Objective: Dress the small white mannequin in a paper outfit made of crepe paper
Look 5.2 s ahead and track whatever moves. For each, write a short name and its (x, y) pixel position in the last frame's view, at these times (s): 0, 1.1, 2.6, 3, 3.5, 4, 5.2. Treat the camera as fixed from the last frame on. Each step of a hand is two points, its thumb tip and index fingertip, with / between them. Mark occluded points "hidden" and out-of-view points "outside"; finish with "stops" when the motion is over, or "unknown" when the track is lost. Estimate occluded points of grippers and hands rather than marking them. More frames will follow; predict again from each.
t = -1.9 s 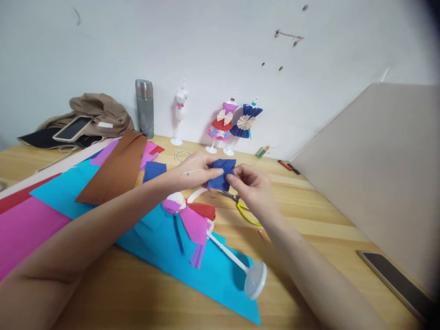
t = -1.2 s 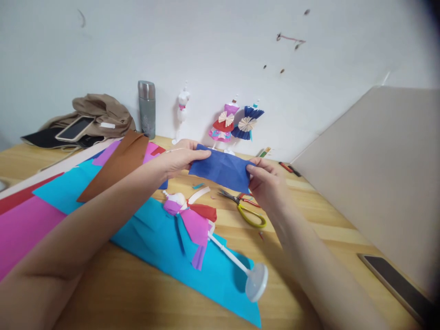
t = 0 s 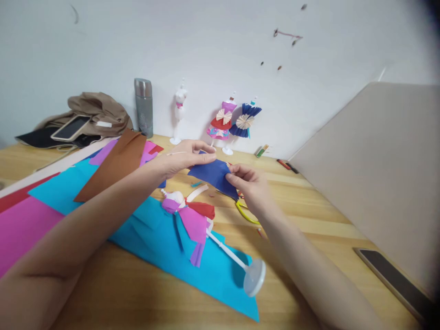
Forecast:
dark blue crepe paper piece: (214, 175) (206, 188) (234, 155) (230, 160) (228, 158) (227, 157) (214, 137)
scissors with red and yellow handles: (241, 204) (241, 204) (241, 204) (241, 204) (241, 204) (241, 204) (241, 187)
left hand: (220, 160)/(215, 155) (217, 173)/(214, 177) (231, 165)/(233, 169) (226, 160)/(231, 169) (239, 169)/(232, 176) (235, 167)/(228, 173) (219, 148)/(213, 153)
right hand: (221, 175)/(227, 176) (215, 184)/(217, 183) (250, 159)/(240, 175) (227, 172)/(226, 163) (235, 162)/(233, 173) (235, 169)/(238, 177) (244, 197)/(233, 188)

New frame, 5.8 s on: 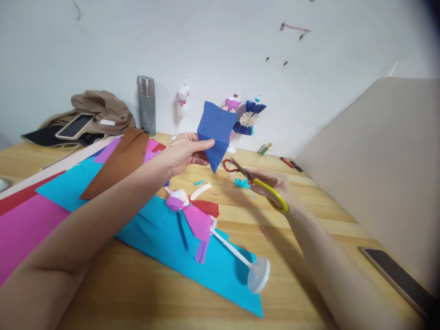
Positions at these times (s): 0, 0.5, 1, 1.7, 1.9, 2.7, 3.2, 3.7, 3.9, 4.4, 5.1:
dark blue crepe paper piece: (216, 132) (218, 133) (219, 133) (226, 143) (226, 144) (227, 147) (228, 147) (225, 147) (225, 148) (228, 147) (231, 154)
scissors with red and yellow handles: (253, 180) (268, 160) (251, 169) (253, 173) stops
left hand: (221, 141)/(215, 148) (223, 143)/(216, 149) (227, 148)/(216, 151) (224, 155)/(216, 163) (226, 156)/(215, 164) (226, 160)/(217, 167) (225, 160)/(219, 167) (224, 160)/(216, 167) (225, 160)/(216, 167) (223, 157)/(217, 161) (226, 162)/(222, 168)
right hand: (246, 185)/(244, 172) (282, 155)/(257, 139) (243, 175)/(228, 164) (245, 179)/(235, 176) (243, 180)/(233, 177) (243, 183)/(236, 178) (241, 185)/(236, 180) (241, 186)/(239, 180) (241, 187)/(237, 179) (242, 185)/(237, 177) (241, 182)/(243, 183)

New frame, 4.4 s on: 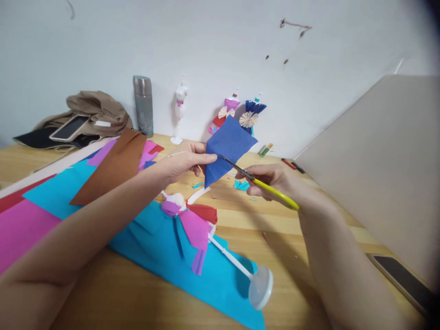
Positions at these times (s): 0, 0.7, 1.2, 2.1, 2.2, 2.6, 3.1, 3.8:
dark blue crepe paper piece: (225, 148) (229, 156) (229, 157) (229, 156) (229, 156) (230, 157) (233, 167) (228, 175)
left hand: (220, 160)/(215, 164) (224, 165)/(220, 171) (226, 165)/(221, 170) (224, 163)/(219, 171) (224, 164)/(219, 170) (224, 165)/(219, 172) (227, 172)/(220, 182) (229, 174)/(220, 182)
right hand: (241, 190)/(236, 181) (240, 187)/(243, 188) (238, 189)/(246, 190) (237, 189)/(238, 187) (236, 189)/(238, 187) (240, 187)/(243, 191) (237, 190)/(240, 193) (237, 191)/(240, 194)

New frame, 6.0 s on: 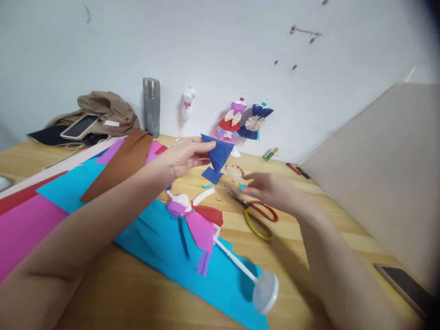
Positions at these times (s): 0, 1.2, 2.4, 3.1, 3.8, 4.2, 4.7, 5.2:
dark blue crepe paper piece: (219, 153) (228, 190) (204, 216) (204, 217) (200, 211) (198, 210) (198, 210) (204, 208)
left hand: (217, 144)/(215, 145) (224, 176)/(219, 182) (201, 204)/(190, 212) (201, 210)/(188, 216) (202, 206)/(192, 208) (184, 190)/(186, 197) (183, 206)/(185, 209) (191, 199)/(184, 209)
right hand: (236, 187)/(235, 176) (227, 186)/(237, 197) (216, 198)/(220, 208) (209, 228)/(209, 227) (207, 215)/(204, 222) (205, 213)/(204, 219) (207, 209)/(203, 215) (209, 207)/(203, 216)

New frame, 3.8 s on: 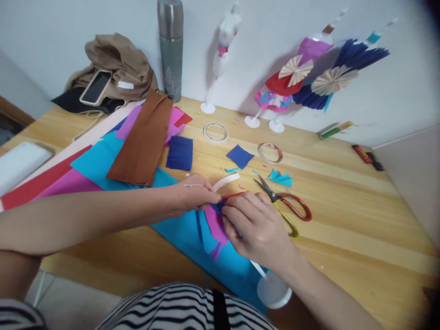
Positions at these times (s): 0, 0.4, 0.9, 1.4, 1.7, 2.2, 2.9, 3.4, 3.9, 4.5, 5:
dark blue crepe paper piece: (219, 206) (217, 202) (217, 202) (225, 203) (222, 202) (220, 202) (217, 202) (229, 209) (229, 211) stops
left hand: (222, 199)/(210, 204) (203, 182)/(205, 187) (201, 193)/(203, 196) (210, 190)/(202, 197) (204, 194)/(198, 200) (196, 218)/(211, 216) (196, 221)/(203, 220) (190, 212)/(201, 217) unknown
right hand: (227, 212)/(222, 218) (224, 209)/(222, 212) (228, 205)/(222, 211) (230, 205)/(222, 212) (224, 208)/(220, 215) (224, 207)/(219, 213) (222, 209)/(216, 209) (241, 205)/(220, 199) (224, 191)/(219, 196) (219, 189)/(219, 194) (222, 194)/(219, 196)

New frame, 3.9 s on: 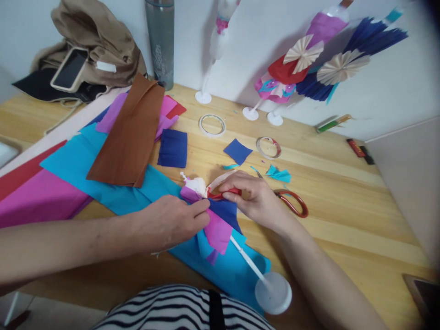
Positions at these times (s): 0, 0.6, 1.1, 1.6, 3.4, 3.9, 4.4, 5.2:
right hand: (221, 191)/(216, 198) (215, 189)/(216, 195) (219, 195)/(216, 197) (215, 194)/(212, 199) (228, 203)/(216, 210) (226, 201)/(211, 201) (218, 212)/(210, 210) (219, 208)/(209, 207)

